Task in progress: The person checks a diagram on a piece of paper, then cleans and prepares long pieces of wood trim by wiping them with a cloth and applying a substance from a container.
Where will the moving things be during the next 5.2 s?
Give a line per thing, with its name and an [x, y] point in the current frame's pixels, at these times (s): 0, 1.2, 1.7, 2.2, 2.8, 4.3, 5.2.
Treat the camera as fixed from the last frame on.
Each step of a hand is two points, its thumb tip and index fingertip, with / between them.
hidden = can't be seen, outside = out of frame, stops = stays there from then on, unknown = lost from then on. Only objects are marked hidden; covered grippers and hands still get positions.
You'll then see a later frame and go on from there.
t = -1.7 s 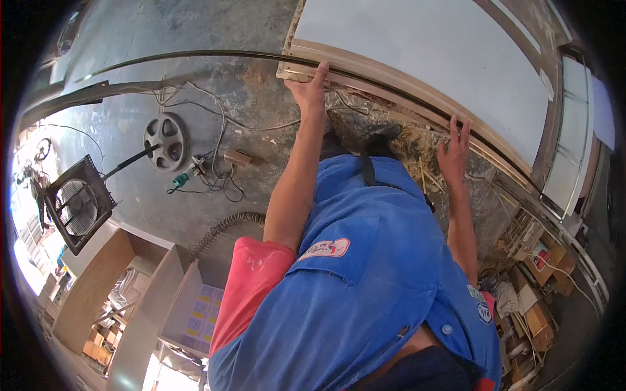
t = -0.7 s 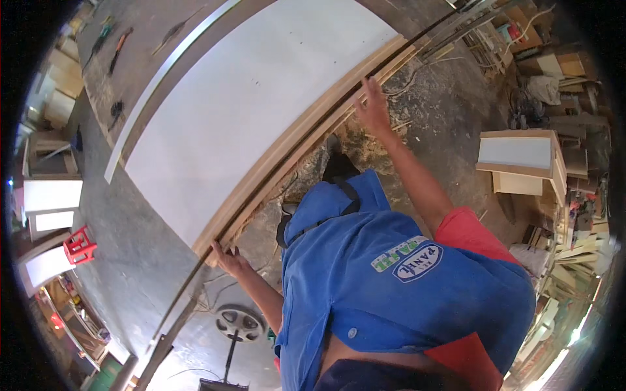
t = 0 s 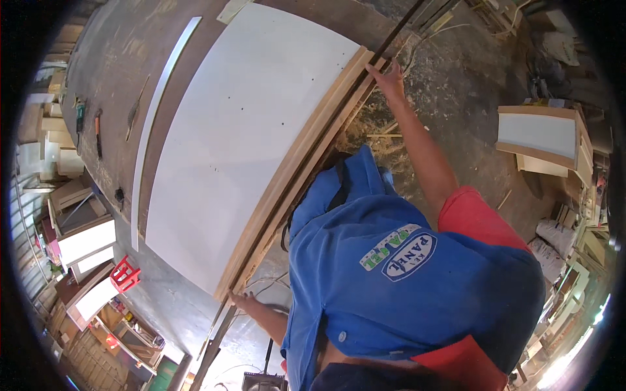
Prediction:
long thin dark trim strip: [305, 166] [304, 161] [314, 148] [309, 159] [307, 161] [291, 182] [281, 202]
left hand: [226, 291]/[234, 293] [237, 273]/[242, 294] [233, 248]/[216, 256] [276, 243]/[259, 234] [250, 282]/[231, 280] [261, 273]/[242, 264] [261, 265]/[243, 260]
right hand: [363, 65]/[392, 57] [364, 65]/[403, 53] [344, 98]/[376, 69] [337, 129]/[340, 104] [354, 101]/[353, 86] [358, 101]/[353, 86] [376, 57]/[376, 59]

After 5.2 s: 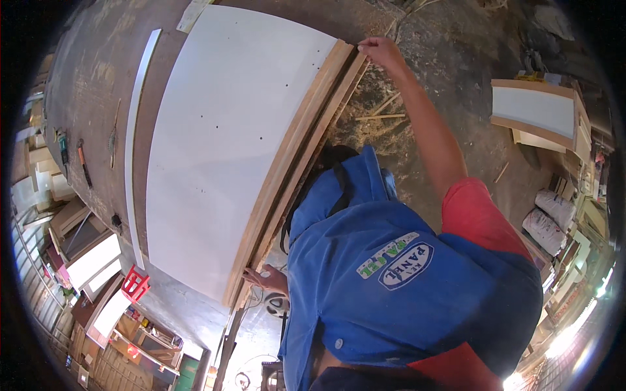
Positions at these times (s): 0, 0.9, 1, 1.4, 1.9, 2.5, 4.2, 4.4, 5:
long thin dark trim strip: [274, 203] [287, 179] [296, 163] [331, 99] [331, 108] [331, 110] [327, 112] [302, 147] [299, 275]
left hand: [262, 268]/[244, 266] [316, 134]/[311, 120] [327, 115]/[323, 102] [334, 103]/[330, 96] [334, 113]/[331, 106] [332, 112]/[334, 110] [343, 113]/[334, 102] [359, 114]/[347, 98] [480, 198]/[477, 194]
right hand: [359, 46]/[359, 48] [353, 57]/[353, 60] [353, 64]/[353, 66] [382, 47]/[381, 52] [382, 12]/[379, 14] [376, 17]/[376, 17] [374, 11]/[373, 12] [391, 11]/[389, 6] [318, 269]/[290, 266]

